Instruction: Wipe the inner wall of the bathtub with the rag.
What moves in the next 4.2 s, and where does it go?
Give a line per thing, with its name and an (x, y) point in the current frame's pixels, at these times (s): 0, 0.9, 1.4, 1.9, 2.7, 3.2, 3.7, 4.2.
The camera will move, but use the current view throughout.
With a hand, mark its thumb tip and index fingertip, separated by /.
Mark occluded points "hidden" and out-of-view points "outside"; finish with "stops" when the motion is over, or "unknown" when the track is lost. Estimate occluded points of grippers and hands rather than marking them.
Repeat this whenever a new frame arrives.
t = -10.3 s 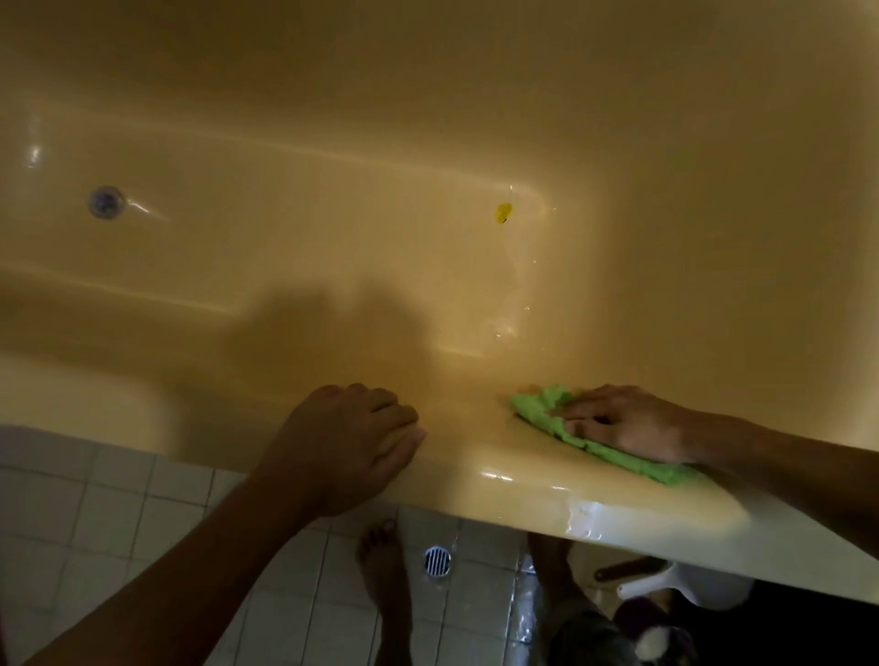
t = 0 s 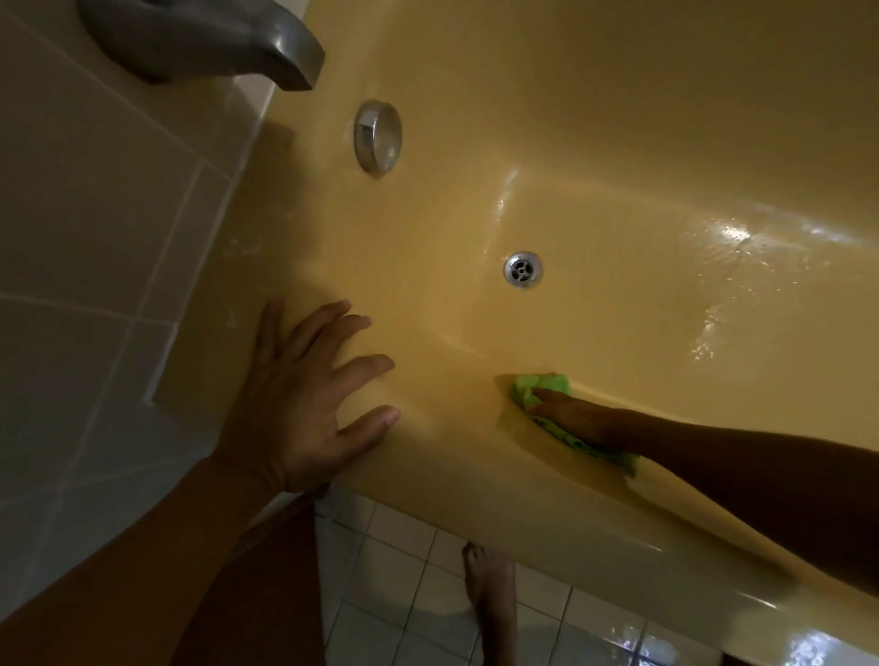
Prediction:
green rag: (552, 412) (427, 420) (450, 405) (467, 395) (445, 383) (391, 309) (399, 357) (390, 296)
left hand: (391, 407)/(381, 368) (378, 386)/(356, 304) (364, 377)/(345, 301) (342, 353)/(321, 278) (339, 332)/(329, 252) (327, 302)/(312, 216) (287, 87)/(290, 7) (306, 68)/(283, 29)
right hand: (532, 413)/(534, 398) (397, 393)/(390, 344) unknown

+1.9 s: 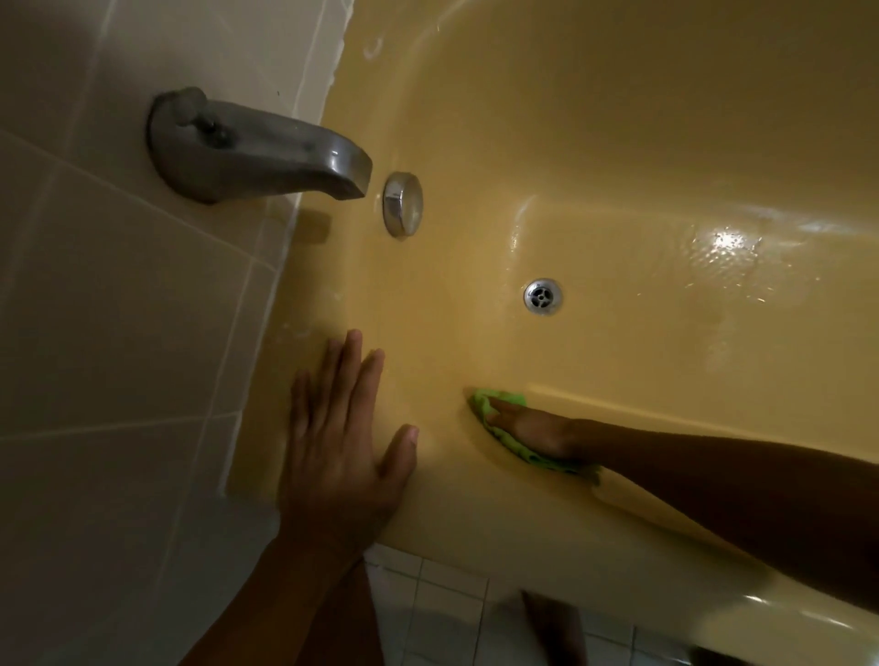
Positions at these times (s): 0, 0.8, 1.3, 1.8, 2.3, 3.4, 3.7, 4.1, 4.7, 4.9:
green rag: (514, 435) (491, 426) (429, 360) (446, 409) (425, 346) (410, 291) (382, 320) (427, 345) (395, 317) (419, 358)
left hand: (405, 424)/(373, 352) (397, 402)/(377, 325) (383, 375)/(360, 296) (343, 198)/(337, 127) (356, 178)/(328, 142) (377, 180)/(311, 175) (383, 175)/(313, 170) (379, 185)/(309, 169) (386, 172)/(314, 170) (386, 176)/(313, 169)
right hand: (485, 411)/(485, 396) (466, 403)/(464, 382) (407, 318)/(425, 300) (427, 375)/(434, 351) (413, 308)/(430, 296) (413, 250)/(430, 242) (374, 275)/(400, 252) (417, 314)/(433, 301) (381, 279)/(404, 254) (399, 331)/(412, 303)

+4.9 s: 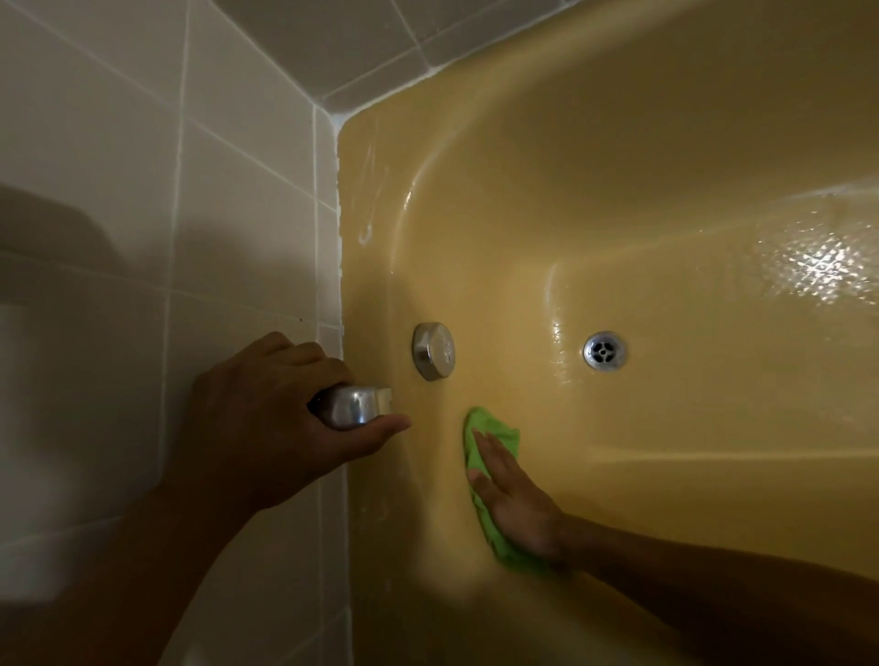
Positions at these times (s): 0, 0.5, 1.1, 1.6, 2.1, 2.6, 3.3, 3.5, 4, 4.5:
green rag: (497, 488) (503, 407) (475, 414) (487, 388) (471, 271) (478, 306) (464, 264) (470, 242) (477, 239) (503, 183)
left hand: (405, 416)/(343, 407) (390, 375)/(353, 408) (414, 303)/(355, 220) (438, 287)/(361, 197) (429, 250)/(380, 180) (431, 248)/(386, 179) (424, 238)/(392, 178) (422, 236)/(392, 178) (422, 232)/(393, 172) (452, 178)/(461, 113)
right hand: (469, 468)/(473, 428) (488, 386)/(492, 377) (459, 383)/(472, 354) (475, 364)/(488, 338) (468, 245)/(497, 231) (472, 281)/(496, 267) (453, 252)/(483, 229) (463, 215)/(497, 198) (473, 213)/(509, 198) (475, 185)/(521, 145)

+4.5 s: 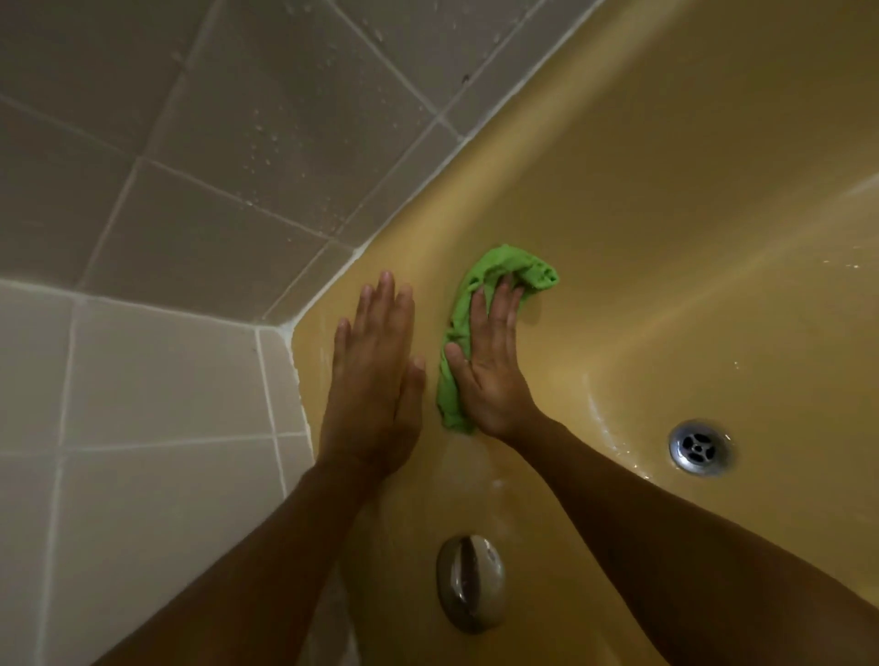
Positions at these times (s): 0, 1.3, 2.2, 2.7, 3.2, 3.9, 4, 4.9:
green rag: (482, 327) (609, 303) (646, 163) (651, 81) (667, 263) outside outside outside
left hand: (416, 356)/(398, 287) (495, 228)/(497, 134) (537, 213)/(539, 106) (555, 200)/(561, 90) (579, 181)/(588, 64) (699, 85)/outside (703, 83)/outside outside
right hand: (451, 340)/(483, 281) (610, 277)/(644, 271) (634, 217)/(623, 158) (615, 147)/(629, 70) (662, 261)/(719, 243) outside outside outside

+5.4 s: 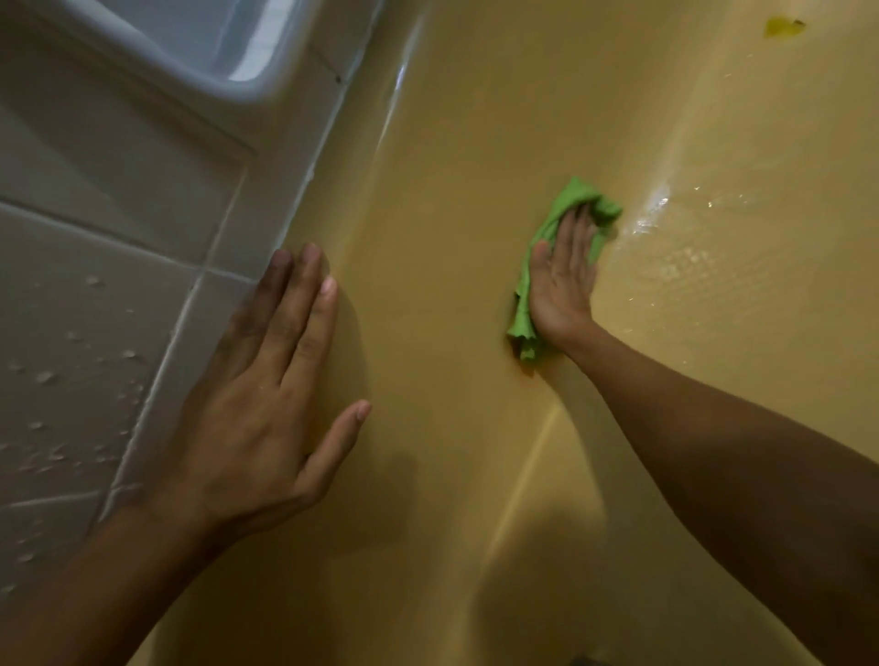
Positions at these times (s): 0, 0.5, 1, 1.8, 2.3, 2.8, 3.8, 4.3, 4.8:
green rag: (558, 264) (531, 348) (504, 52) (619, 238) (553, 9) (641, 93) (676, 210) (599, 172) outside
left hand: (365, 393)/(321, 273) (454, 175)/(424, 49) (479, 142)/(430, 21) (492, 127)/outside (498, 102)/outside (506, 82)/outside (510, 44)/outside outside outside
right hand: (540, 241)/(572, 210) (503, 366)/(515, 318) (448, 129)/(453, 32) (584, 234)/(599, 198) (510, 50)/outside (617, 74)/(646, 38) (646, 236)/(638, 190) (569, 207)/(564, 157) outside

